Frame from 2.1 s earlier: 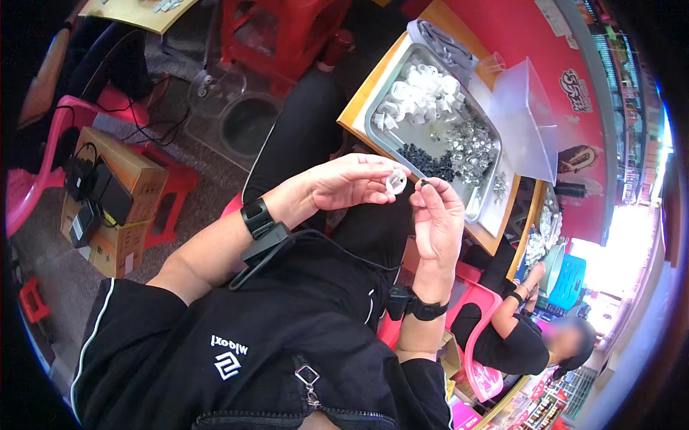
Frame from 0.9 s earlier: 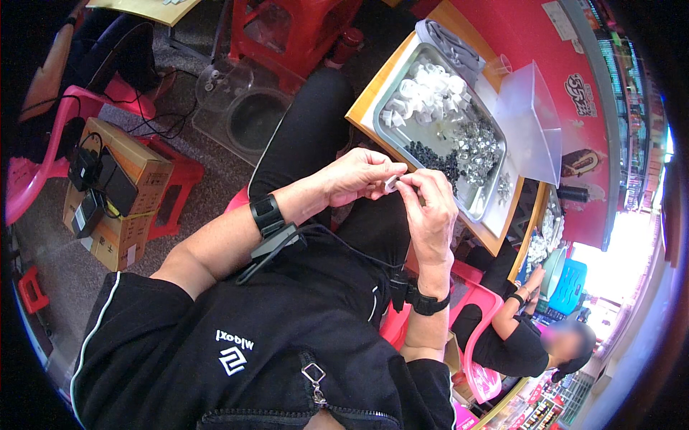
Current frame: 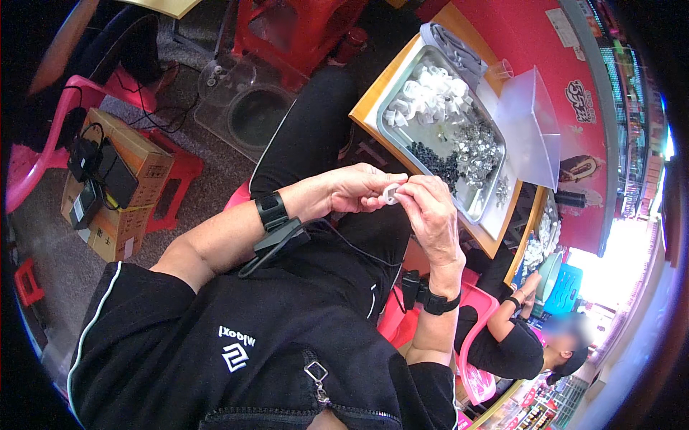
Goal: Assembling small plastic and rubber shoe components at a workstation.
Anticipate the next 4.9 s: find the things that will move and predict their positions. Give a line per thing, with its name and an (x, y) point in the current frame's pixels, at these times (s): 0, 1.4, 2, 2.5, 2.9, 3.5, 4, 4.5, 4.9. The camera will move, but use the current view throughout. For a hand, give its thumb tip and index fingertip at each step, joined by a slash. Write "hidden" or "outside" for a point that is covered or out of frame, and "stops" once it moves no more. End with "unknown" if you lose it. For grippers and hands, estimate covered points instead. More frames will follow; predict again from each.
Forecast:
white round plastic housing: (391, 193) (470, 173) hidden hidden hidden hidden hidden hidden hidden
white round plastic housing: hidden hidden (440, 113) (436, 146) (404, 174) (403, 177) (402, 165) (402, 167) (403, 173)
small silver metal clip: hidden hidden hidden hidden hidden hidden (433, 171) (404, 169) hidden
left hand: (400, 171)/(392, 191) (403, 179)/(410, 185) (402, 166)/(407, 175) (402, 157)/(408, 157) (401, 163)/(407, 164) (402, 165)/(407, 168) (394, 147)/(402, 160) (396, 155)/(404, 158) (397, 159)/(405, 161)
right hand: (402, 195)/(404, 188) (476, 180)/(476, 178) (440, 120)/(447, 116) (439, 155)/(441, 153) (421, 174)/(424, 168) (443, 141)/(445, 140) (440, 172)/(435, 164) (404, 173)/(411, 172) (404, 178)/(409, 174)

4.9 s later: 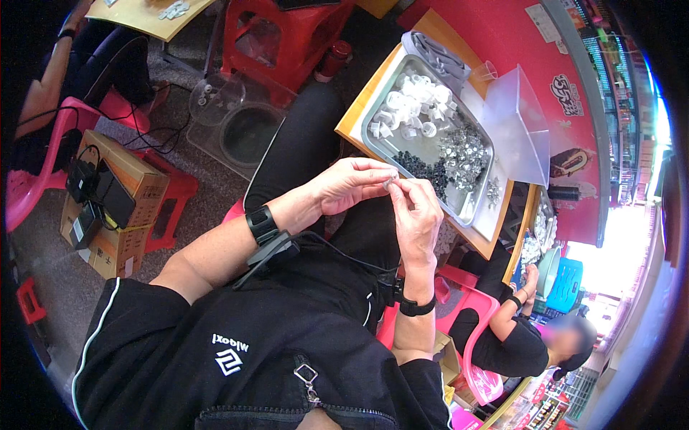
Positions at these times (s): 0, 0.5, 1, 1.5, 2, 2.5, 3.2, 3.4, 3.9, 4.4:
white round plastic housing: (390, 183) (387, 188) (388, 192) (389, 190) (384, 196) (390, 192) (388, 189) stops
left hand: (384, 169)/(392, 170) (383, 173)/(390, 177) (387, 181)/(392, 181) (384, 176)/(388, 182) (384, 176)/(390, 188) (383, 178)/(392, 187) (380, 172)/(391, 180) stops
right hand: (391, 187)/(396, 184) (388, 199)/(391, 191) (392, 198)/(396, 193) (388, 202)/(391, 195) (389, 200)/(393, 189) (383, 208)/(392, 194) (393, 200)/(400, 183) (447, 174)/(447, 168) (435, 164)/(437, 165) (449, 165)/(447, 162)

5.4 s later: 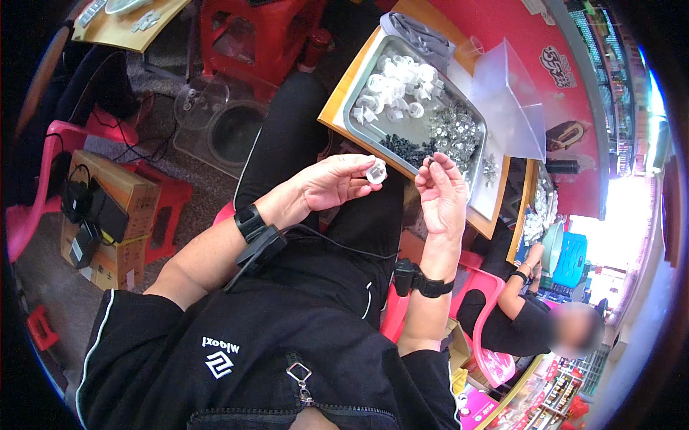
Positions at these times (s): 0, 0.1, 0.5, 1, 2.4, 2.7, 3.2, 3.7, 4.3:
white round plastic housing: (376, 172) (378, 173) (378, 174) (378, 175) (374, 181) (372, 183) (366, 193) (364, 195) (359, 199)
left hand: (368, 157)/(379, 163) (369, 156)/(380, 164) (369, 157)/(381, 165) (370, 157)/(381, 166) (373, 160)/(377, 173) (374, 162)/(377, 173) (374, 170)/(371, 183) (371, 173)/(367, 190) (376, 180)/(364, 199)
right hand: (436, 165)/(435, 154) (432, 167)/(432, 155) (430, 173)/(428, 164) (428, 178)/(427, 164) (384, 181)/(387, 173) (383, 182)/(387, 176) (378, 191)/(381, 185) (374, 196)/(373, 189) (373, 201)/(378, 193)

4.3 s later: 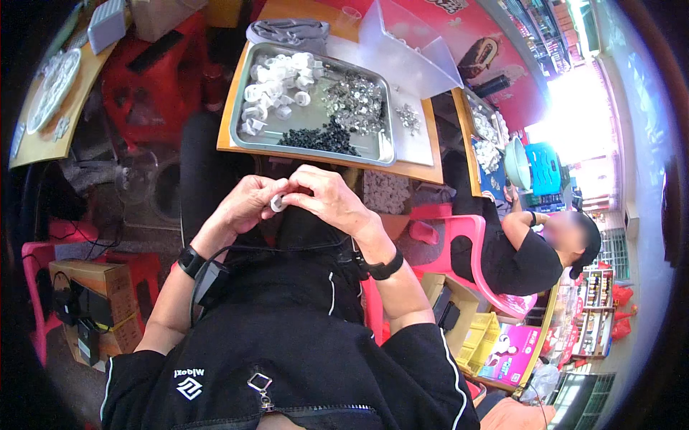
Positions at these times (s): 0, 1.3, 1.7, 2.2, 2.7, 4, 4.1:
left hand: (286, 179)/(285, 201) (215, 175)/(214, 186) (201, 132)/(207, 136) (277, 104)/(276, 93) unknown
right hand: (289, 199)/(292, 190) (268, 202)/(263, 203) (266, 205)/(264, 201) (283, 214)/(278, 210) (275, 195)/(272, 193) (348, 142)/(346, 138) (354, 136)/(352, 133)

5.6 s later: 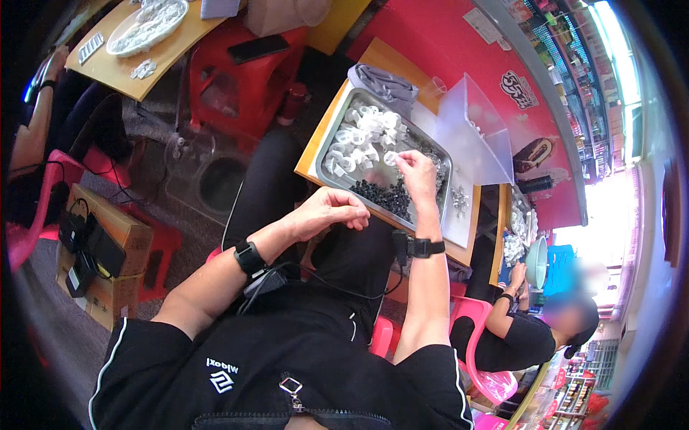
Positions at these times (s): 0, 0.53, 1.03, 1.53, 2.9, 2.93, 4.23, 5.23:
white round plastic housing: (391, 158) (388, 193) (364, 196) (360, 208) (361, 209) (360, 209) (360, 205) (359, 215)
small silver metal clip: hidden hidden hidden hidden (420, 194) (419, 194) (365, 202) hidden
left hand: (360, 209)/(363, 215) (360, 204)/(368, 184) (353, 197)/(361, 185) (352, 194)/(362, 198) (353, 198)/(363, 202) (353, 197)/(363, 202) (353, 192)/(363, 193) (355, 196)/(363, 209)
right hand: (395, 158)/(397, 155) (391, 196)/(387, 191) (365, 207)/(358, 203) (419, 197)/(420, 192) (425, 199)/(423, 192) (426, 199)/(423, 192) (371, 205)/(373, 200) (366, 223)/(368, 206)

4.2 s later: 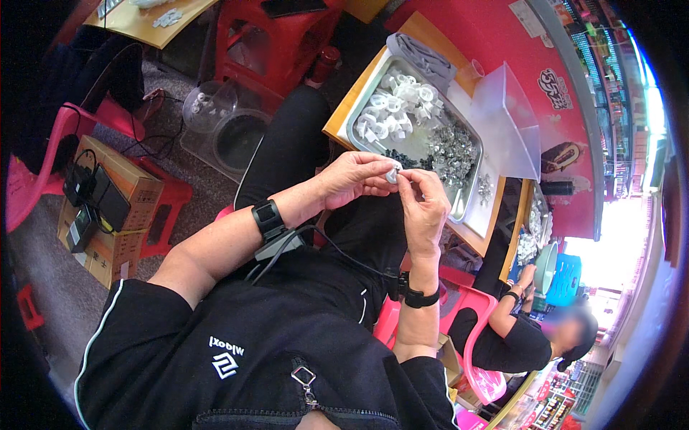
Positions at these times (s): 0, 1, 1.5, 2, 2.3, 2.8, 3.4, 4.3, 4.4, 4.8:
white round plastic housing: (393, 175) (391, 185) (391, 193) (392, 192) (390, 189) (391, 186) (409, 179) (433, 178) (429, 181) (424, 184)
small black insert: hidden hidden hidden hidden hidden (451, 181) (471, 198) (467, 186) stops
left hand: (384, 162)/(394, 165) (385, 166)/(391, 181) (391, 178)/(394, 188) (389, 177)/(392, 188) (384, 172)/(389, 185) (385, 171)/(392, 182) (402, 161)/(410, 172) (430, 162)/(432, 171) (428, 164)/(430, 173) (423, 166)/(424, 176)
right hand: (403, 178)/(405, 173) (395, 196)/(400, 178) (389, 205)/(393, 193) (444, 188)/(446, 182) (444, 184)/(444, 178) (458, 183)/(454, 179) (477, 200)/(475, 192) (472, 189)/(469, 183) stops

